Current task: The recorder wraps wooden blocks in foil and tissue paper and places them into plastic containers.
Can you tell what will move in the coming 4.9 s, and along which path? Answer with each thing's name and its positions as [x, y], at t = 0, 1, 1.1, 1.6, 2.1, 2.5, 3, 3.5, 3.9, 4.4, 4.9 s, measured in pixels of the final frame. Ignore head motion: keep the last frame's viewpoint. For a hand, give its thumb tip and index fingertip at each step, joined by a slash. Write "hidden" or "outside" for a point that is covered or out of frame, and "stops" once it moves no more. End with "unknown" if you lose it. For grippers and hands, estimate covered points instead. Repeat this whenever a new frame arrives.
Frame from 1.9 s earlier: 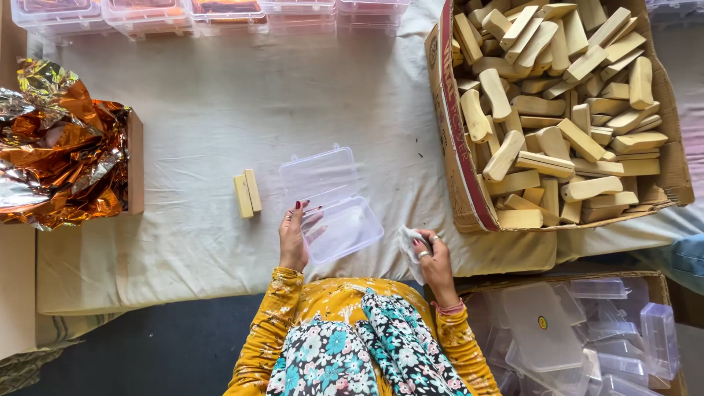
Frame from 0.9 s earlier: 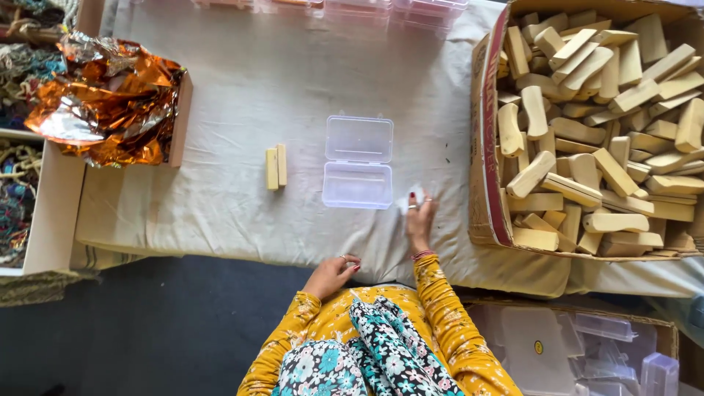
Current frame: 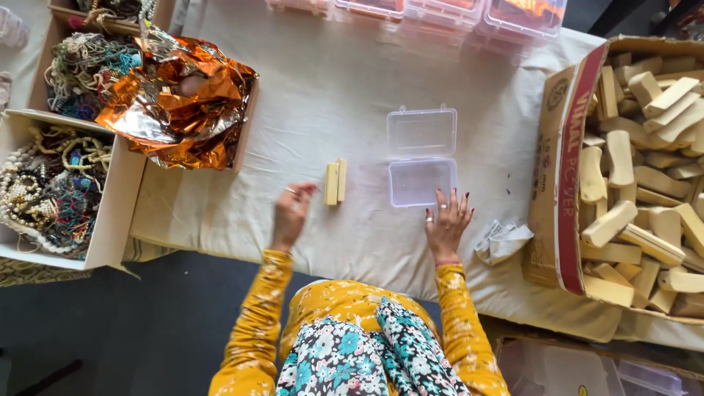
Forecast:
orange and silver foil sheet: hidden hidden hidden hidden hidden hidden hidden [232, 79] [232, 81] [261, 86] [340, 144]
left hand: [307, 191]/[313, 184] [215, 112]/[204, 110] [215, 115]/[208, 110] [229, 128]/[220, 115] [209, 99]/[194, 85] [223, 110]/[197, 88] [213, 96]/[192, 85] [212, 93]/[179, 83] [206, 83]/[158, 89] [182, 87]/[174, 100] [190, 90]/[166, 80]
right hand: [428, 210]/[438, 192] [351, 190]/[345, 181] [327, 179]/[322, 172] [227, 126]/[206, 102] [228, 109]/[222, 83] [221, 92]/[226, 78] [233, 77]/[235, 77] [250, 87]/[256, 85] [250, 81]/[251, 88] [304, 75]/[300, 75] [394, 160]/[388, 157]

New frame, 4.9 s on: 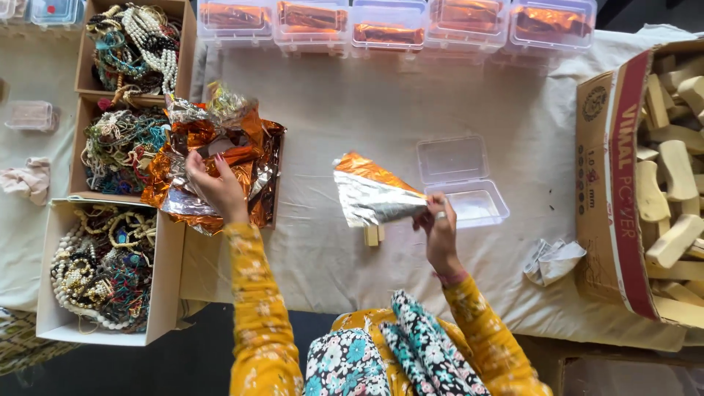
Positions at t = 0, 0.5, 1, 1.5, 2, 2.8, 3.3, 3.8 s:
clear plastic hinged container: [460, 183] [460, 183] [460, 183] [481, 179] [518, 177] stops
orange and silver foil sheet: [374, 192] [418, 241] [424, 251] [431, 254] [424, 247] [425, 239] [423, 241] [429, 245]
left hand: [217, 158]/[193, 152] [410, 271]/[410, 263] [433, 278]/[423, 257] [445, 274]/[429, 233] [447, 264]/[427, 214] [435, 264]/[428, 217] [430, 294]/[430, 256] [432, 316]/[442, 308]
right hand: [433, 205]/[426, 201] [453, 277]/[448, 277] [484, 273]/[496, 257] [498, 233]/[506, 227] [502, 241]/[521, 226] [435, 246]/[433, 223] [430, 248]/[430, 214] [422, 239]/[432, 210]

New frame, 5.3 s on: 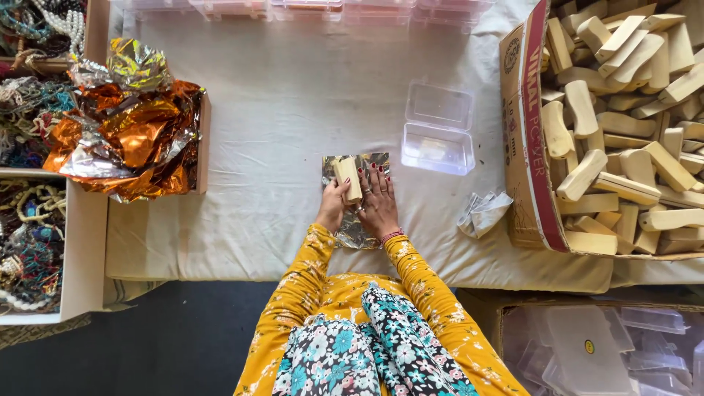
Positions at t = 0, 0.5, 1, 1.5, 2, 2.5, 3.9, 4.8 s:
pair of pale wooden blocks: [348, 180] [350, 184] [351, 184] [350, 180] [359, 184] [359, 184] [350, 212] [344, 222]
left hand: [347, 179]/[350, 171] [352, 186]/[348, 175] [355, 188]/[353, 177] [358, 189]/[350, 177] [351, 184]/[343, 172] [348, 188]/[344, 173] [353, 225]/[331, 172] [343, 243]/[336, 190]
right hand: [356, 199]/[361, 168] [363, 206]/[372, 157] [359, 210]/[354, 163] [347, 208]/[361, 172] [363, 201]/[372, 176] [366, 201]/[371, 176] [361, 222]/[355, 200] [356, 234]/[347, 212]

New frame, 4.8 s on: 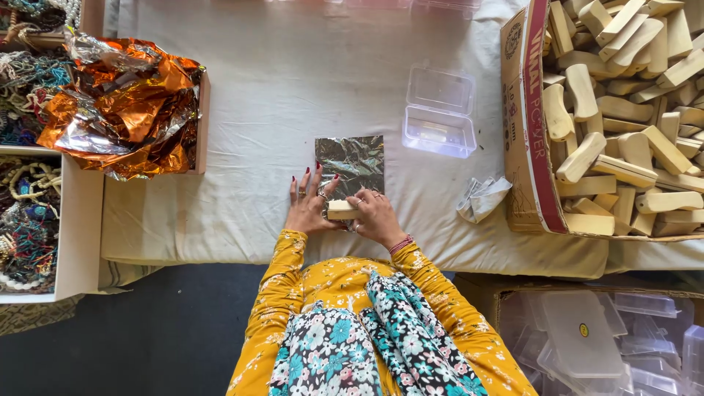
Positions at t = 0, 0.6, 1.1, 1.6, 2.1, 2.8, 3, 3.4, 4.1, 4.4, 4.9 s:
orange and silver foil sheet: [350, 181] [350, 181] [350, 181] [351, 180] [353, 184] [354, 188] [353, 185] [352, 182] [354, 202] [356, 198] [349, 176]
left hand: [344, 230]/[336, 177] [342, 233]/[337, 200] [341, 224]/[340, 221] [341, 215]/[338, 210] [348, 226]/[341, 204] [345, 224]/[342, 204] [345, 218]/[342, 201] [343, 214]/[334, 198] [347, 242]/[338, 221] [340, 227]/[342, 210] [341, 216]/[338, 214]
right hand: [357, 221]/[348, 198] [360, 219]/[354, 199] [359, 218]/[354, 199] [360, 223]/[361, 200] [367, 206]/[366, 201] [358, 224]/[353, 203] [359, 218]/[356, 205] [359, 221]/[357, 203] [361, 218]/[359, 203] [364, 216]/[362, 199] [366, 212]/[358, 201]

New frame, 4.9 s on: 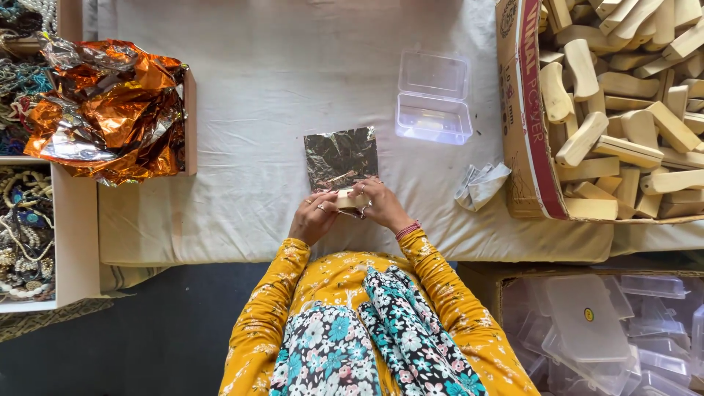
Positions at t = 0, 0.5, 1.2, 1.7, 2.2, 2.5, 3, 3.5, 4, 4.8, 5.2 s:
pair of pale wooden blocks: [348, 199] [345, 195] [348, 195] [348, 191] [342, 190] [338, 190] [345, 184] [344, 181] [343, 178] [348, 183] [347, 174]
left hand: [337, 210]/[334, 208] [336, 205]/[332, 199] [339, 200]/[335, 192] [334, 187]/[334, 186] [329, 183]/[325, 184] [327, 186]/[319, 176] [339, 190]/[336, 176] [336, 194]/[336, 171] [333, 190]/[335, 169] [341, 195]/[339, 172] [339, 181]/[337, 168]
right hand: [362, 205]/[353, 194] [357, 204]/[352, 192] [361, 190]/[356, 186] [360, 180]/[357, 176] [353, 200]/[346, 183] [354, 198]/[348, 181] [350, 193]/[349, 176] [351, 185]/[347, 168] [355, 191]/[349, 169] [360, 190]/[354, 173] [360, 178]/[356, 165]

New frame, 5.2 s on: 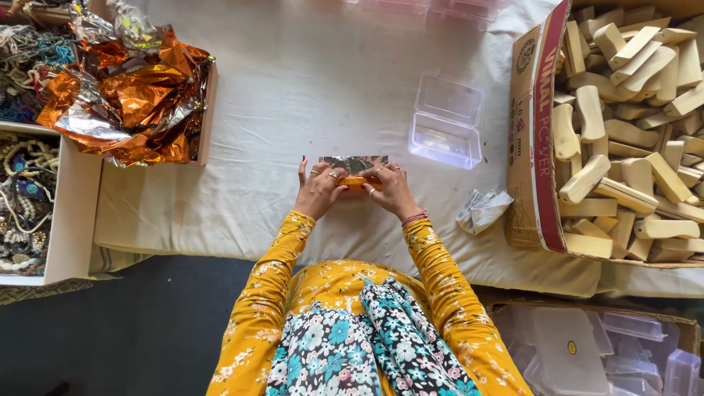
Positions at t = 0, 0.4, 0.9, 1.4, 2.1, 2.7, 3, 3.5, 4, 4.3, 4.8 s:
pair of pale wooden blocks: [353, 183] [353, 175] [349, 173] [349, 167] [354, 182] [354, 187] [355, 186] [352, 181] [349, 194] stops
orange and silver foil sheet: [353, 173] [353, 171] [349, 170] [349, 167] [354, 182] [354, 187] [355, 186] [355, 180] [350, 193] stops
left hand: [345, 189]/[344, 176] [344, 176]/[342, 162] [346, 181]/[342, 166] [346, 177]/[340, 153] [349, 193]/[350, 171] [347, 183]/[348, 179] [353, 192]/[348, 169] [340, 173]/[341, 161] [346, 177]/[342, 174] [347, 180]/[343, 178] [349, 183]/[344, 180]
right hand: [365, 188]/[363, 175] [363, 173]/[362, 164] [361, 169]/[357, 151] [358, 179]/[358, 162] [363, 192]/[362, 175] [367, 188]/[365, 180] [365, 187]/[364, 172] [359, 198]/[358, 174] [357, 208]/[354, 183] stops

